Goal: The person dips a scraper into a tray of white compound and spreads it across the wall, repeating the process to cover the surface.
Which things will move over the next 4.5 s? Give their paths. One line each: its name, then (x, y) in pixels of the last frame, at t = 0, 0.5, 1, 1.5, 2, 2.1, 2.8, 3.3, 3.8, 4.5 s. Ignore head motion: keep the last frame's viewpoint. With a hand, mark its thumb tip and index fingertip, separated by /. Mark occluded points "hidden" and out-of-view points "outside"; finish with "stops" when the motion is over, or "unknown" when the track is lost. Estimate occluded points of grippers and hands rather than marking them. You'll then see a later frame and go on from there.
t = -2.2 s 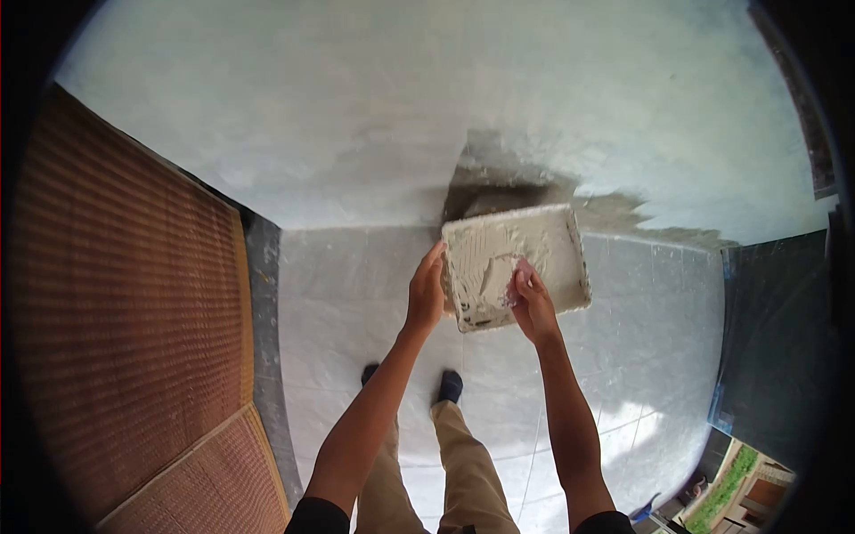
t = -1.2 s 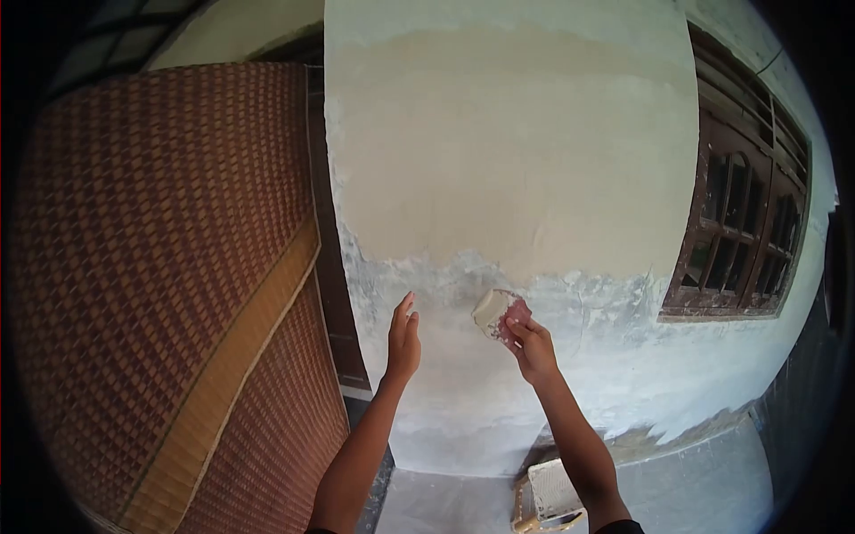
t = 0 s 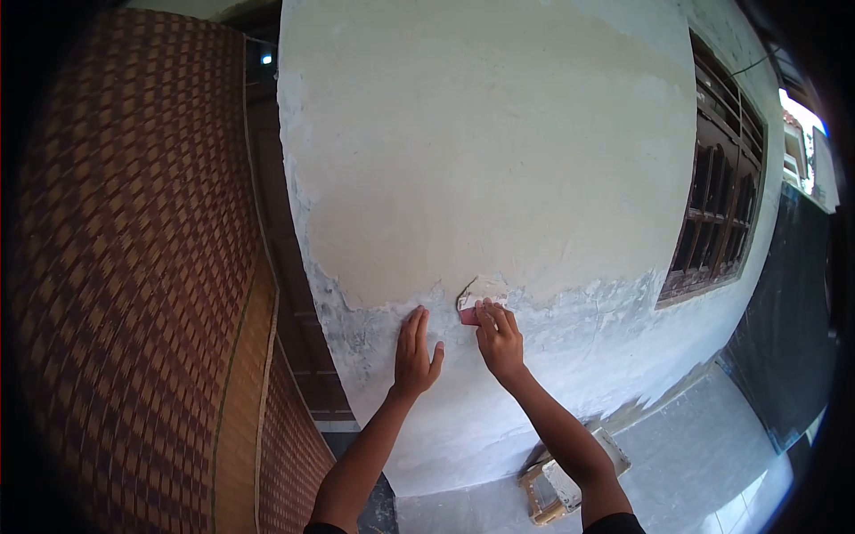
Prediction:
small reddish plastic scraper: (478, 302) (479, 313) (490, 328) (502, 343) (510, 305) (510, 297) (526, 285) (566, 277) (560, 290) (532, 298)
right hand: (485, 326)/(481, 304) (489, 332)/(482, 310) (502, 346)/(492, 329) (513, 361)/(503, 347) (513, 308)/(523, 307) (512, 300)/(521, 299) (530, 284)/(535, 281) (565, 276)/(563, 274) (559, 292)/(561, 288) (539, 301)/(541, 295)

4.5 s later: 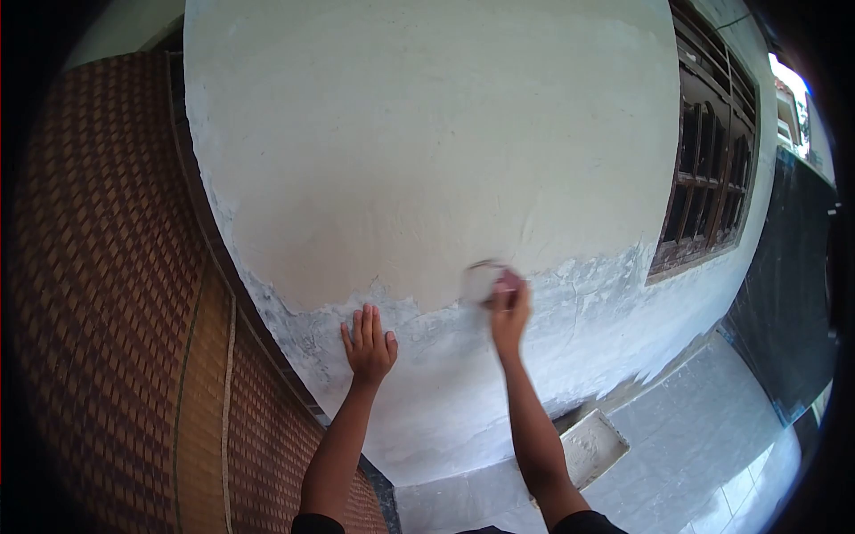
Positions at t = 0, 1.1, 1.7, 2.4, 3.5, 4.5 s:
small reddish plastic scraper: (492, 286) (506, 293) (522, 265) (435, 288) (488, 269) (555, 278)
right hand: (500, 289)/(504, 282) (512, 293)/(515, 285) (531, 264)/(532, 258) (459, 284)/(464, 274) (501, 269)/(505, 262) (562, 279)/(562, 273)

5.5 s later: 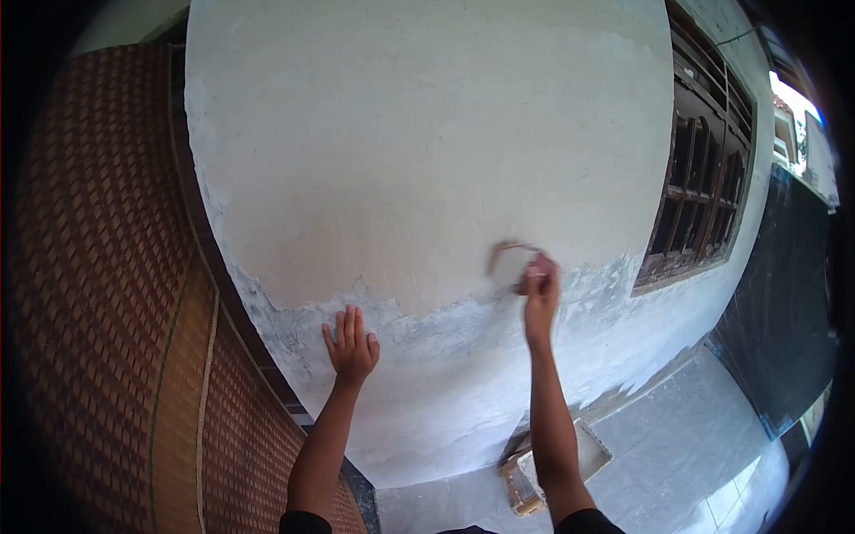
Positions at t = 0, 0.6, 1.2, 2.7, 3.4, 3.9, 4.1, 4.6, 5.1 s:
small reddish plastic scraper: (522, 270) (571, 254) (570, 254) (518, 283) (489, 273) (510, 278) (415, 293) (386, 297) (426, 279)
right hand: (531, 268)/(533, 262) (573, 255)/(574, 249) (578, 252)/(576, 252) (529, 282)/(527, 278) (495, 272)/(501, 267) (517, 278)/(517, 275) (424, 294)/(435, 288) (405, 298)/(417, 294) (431, 278)/(443, 278)

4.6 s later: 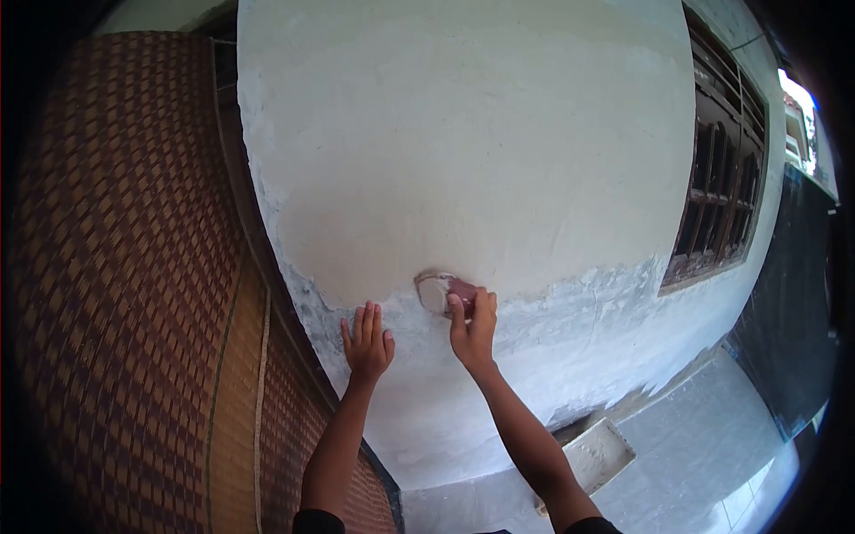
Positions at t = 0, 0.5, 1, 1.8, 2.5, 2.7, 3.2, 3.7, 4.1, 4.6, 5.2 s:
small reddish plastic scraper: (445, 295) (481, 278) (503, 282) (474, 296) (508, 299) (488, 301) (560, 286) (492, 300) (474, 302) (465, 299) (457, 307)
right hand: (464, 296)/(473, 292) (486, 277)/(497, 277) (513, 280)/(516, 277) (481, 296)/(487, 290) (516, 299)/(517, 297) (497, 300)/(501, 293) (565, 284)/(566, 283) (500, 299)/(505, 295) (481, 302)/(489, 296) (473, 300)/(480, 296) (471, 308)/(481, 302)

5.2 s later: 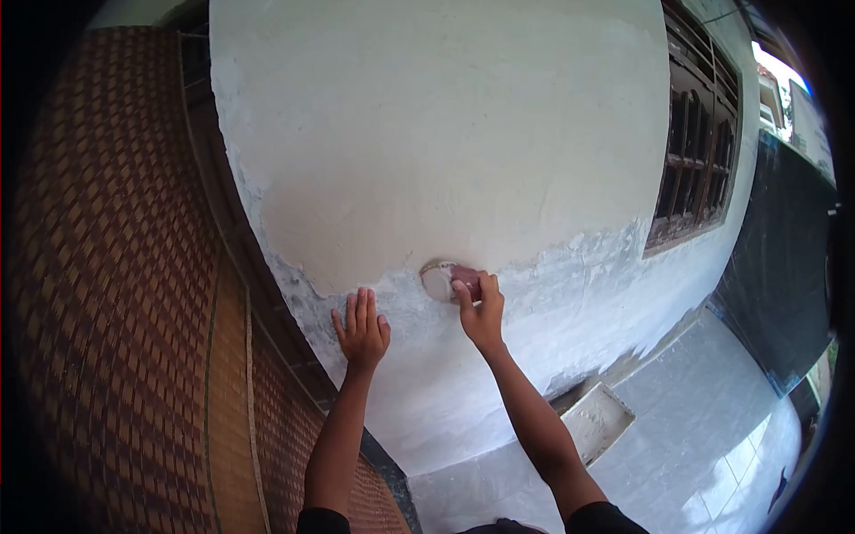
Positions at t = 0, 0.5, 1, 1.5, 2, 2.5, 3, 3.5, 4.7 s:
small reddish plastic scraper: (450, 282) (510, 273) (524, 270) (501, 261) (517, 245) (503, 234) (526, 192) (551, 236) (459, 275)
right hand: (465, 282)/(474, 275) (519, 272)/(520, 269) (529, 271)/(530, 266) (513, 261)/(515, 258) (526, 244)/(529, 236) (516, 233)/(516, 225) (543, 188)/(545, 188) (564, 232)/(561, 227) (484, 268)/(486, 262)

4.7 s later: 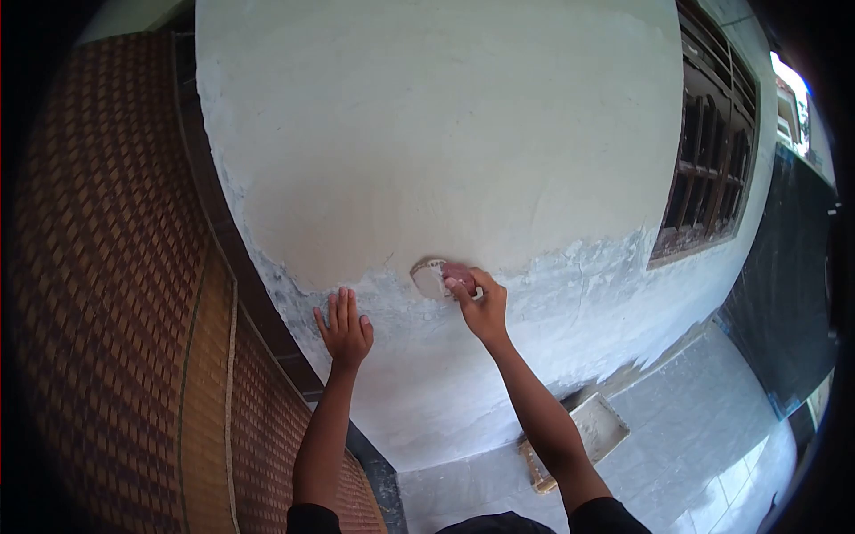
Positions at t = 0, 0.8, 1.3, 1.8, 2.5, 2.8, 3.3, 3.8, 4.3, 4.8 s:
small reddish plastic scraper: (442, 279) (500, 267) (560, 251) (616, 250) (627, 377) (623, 407) (599, 422) (576, 418) (570, 427) (558, 451)
left hand: (361, 317)/(351, 292) (367, 316)/(347, 292) (387, 331)/(362, 305) (397, 375)/(377, 351) (541, 407)/(538, 395) (565, 429)/(561, 421) (560, 465)/(555, 459) (557, 464)/(549, 459) stops
right hand: (469, 273)/(472, 267) (514, 270)/(515, 258) (571, 252)/(569, 246) (622, 249)/(619, 253) (635, 372)/(632, 368) (629, 403)/(627, 402) (601, 418)/(602, 417) (580, 418)/(578, 416) (573, 429)/(571, 427) (561, 450)/(561, 447)

